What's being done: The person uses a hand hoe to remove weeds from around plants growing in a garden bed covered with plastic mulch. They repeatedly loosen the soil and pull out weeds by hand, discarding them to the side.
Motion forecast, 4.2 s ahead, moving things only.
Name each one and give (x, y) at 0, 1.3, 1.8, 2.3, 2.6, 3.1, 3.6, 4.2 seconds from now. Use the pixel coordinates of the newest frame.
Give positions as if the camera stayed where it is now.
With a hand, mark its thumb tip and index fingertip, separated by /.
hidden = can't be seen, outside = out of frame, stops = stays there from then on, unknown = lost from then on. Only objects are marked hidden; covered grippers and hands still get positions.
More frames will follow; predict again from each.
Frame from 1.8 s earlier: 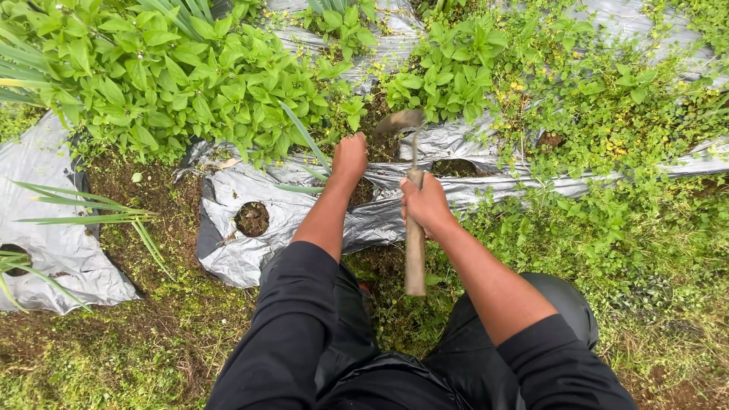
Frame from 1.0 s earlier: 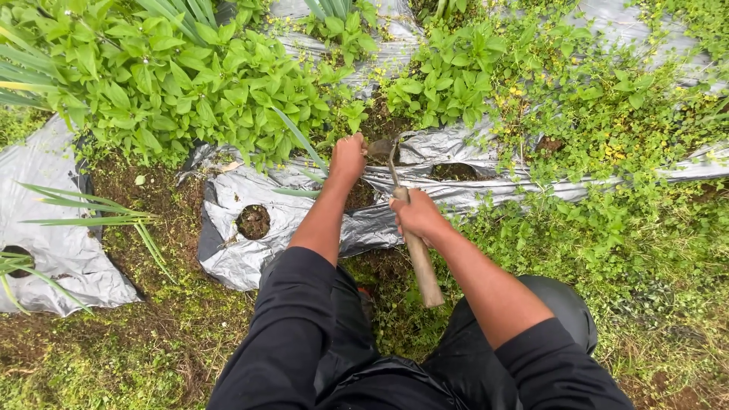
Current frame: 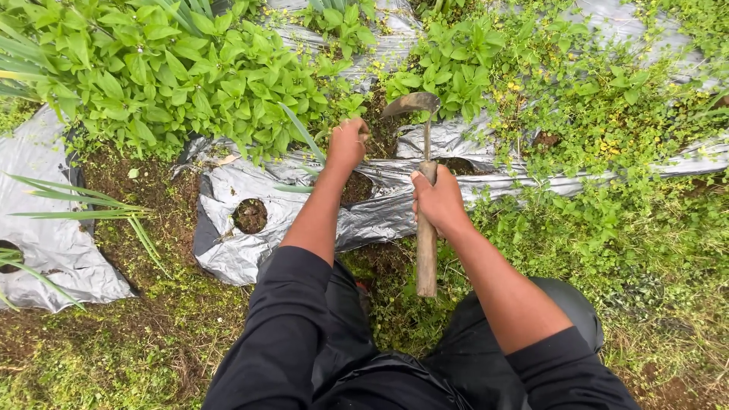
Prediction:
hand hoe with wooden handle: (427, 184) (455, 203) (468, 204) (487, 215) (501, 213) (495, 207) (457, 194) (448, 183)
small tuft of weeds: hidden hidden (386, 135) (391, 141) (449, 215) hidden hidden hidden
left hand: (368, 137)/(368, 135) (373, 146)/(377, 150) (369, 138)/(373, 137) (386, 146)/(397, 142) (437, 221)/(451, 221) (431, 244)/(437, 234) (373, 140)/(377, 123) (346, 131)/(346, 128)
right hand: (419, 172)/(419, 178) (444, 194)/(445, 195) (457, 197)/(456, 198) (475, 207)/(476, 205) (491, 205)/(491, 202) (484, 198)/(486, 202) (443, 187)/(446, 187) (435, 176)/(437, 178)

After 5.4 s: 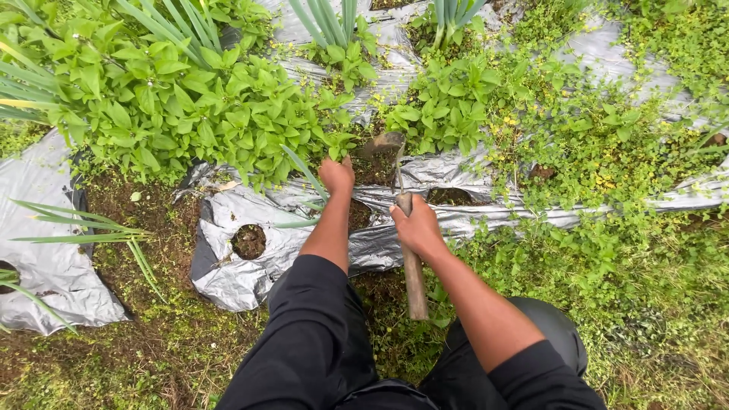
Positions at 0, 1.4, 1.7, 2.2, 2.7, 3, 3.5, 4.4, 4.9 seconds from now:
hand hoe with wooden handle: (407, 216) (396, 203) (415, 206) (463, 240) (492, 265) (475, 249) (442, 228) (415, 211) (410, 208)
leafy weed sprig: hidden (331, 142) (338, 146) (423, 189) hidden hidden hidden hidden hidden
left hand: (351, 163)/(342, 167) (342, 159)/(335, 157) (342, 157)/(335, 153) (428, 210)/(425, 201) (455, 340)/(458, 340) (433, 268)/(450, 257) (309, 255)/(302, 258) (345, 148)/(343, 135) (334, 156)/(337, 156)
right hand: (393, 212)/(397, 212) (385, 198)/(390, 198) (403, 201)/(407, 206) (450, 235)/(453, 235) (480, 262)/(483, 256) (463, 246)/(468, 243) (430, 225)/(433, 224) (400, 206)/(406, 206) (397, 204)/(401, 206)

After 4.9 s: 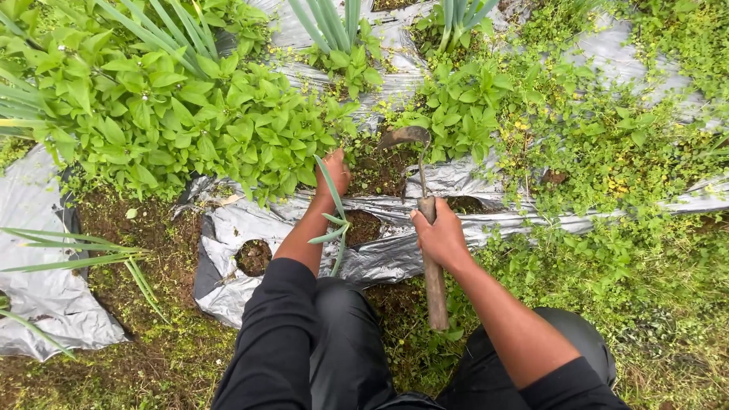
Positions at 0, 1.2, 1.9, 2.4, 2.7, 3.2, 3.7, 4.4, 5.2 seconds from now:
hand hoe with wooden handle: (428, 219) (416, 219) (416, 221) (410, 223) (410, 223) (414, 223) (425, 227) stops
left hand: (342, 164)/(345, 163) (357, 186)/(358, 168) (318, 177)/(319, 169) (343, 177)/(333, 175) (328, 167)/(325, 176) (349, 181)/(336, 163) (336, 169)/(337, 178) (341, 169)/(322, 180) (347, 208)/(353, 182)
right hand: (415, 216)/(418, 217) (403, 217)/(407, 215) (402, 220)/(406, 220) (397, 222)/(402, 222) (398, 222)/(403, 222) (399, 224)/(404, 222) (411, 226)/(415, 225) stops

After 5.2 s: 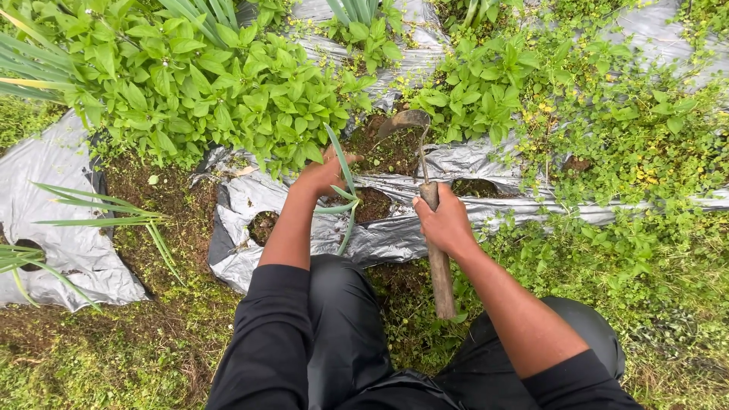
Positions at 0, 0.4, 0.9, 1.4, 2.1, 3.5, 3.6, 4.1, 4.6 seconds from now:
left hand: (358, 181)/(366, 156) (351, 173)/(345, 160) (332, 159)/(336, 157) (337, 172)/(336, 160) (337, 159)/(333, 168) (331, 155)/(331, 153) (331, 149)/(323, 145) (343, 171)/(333, 147) (336, 157)/(338, 163)

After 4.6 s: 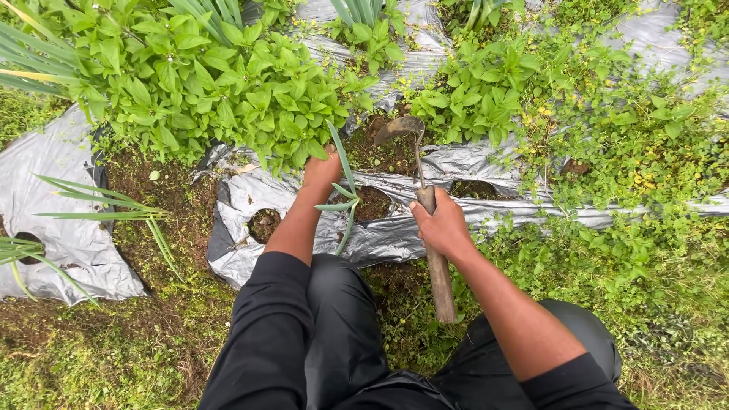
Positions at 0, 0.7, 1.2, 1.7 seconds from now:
hand hoe with wooden handle: (429, 210) (430, 209) (431, 210) (493, 239)
handful of small-leaved weeds: hidden (306, 147) (292, 145) (393, 215)
left hand: (340, 158)/(341, 164) (305, 153)/(306, 152) (294, 147)/(293, 139) (372, 222)/(399, 207)
right hand: (415, 208)/(420, 209) (416, 207)/(421, 208) (416, 210)/(422, 210) (475, 231)/(479, 236)

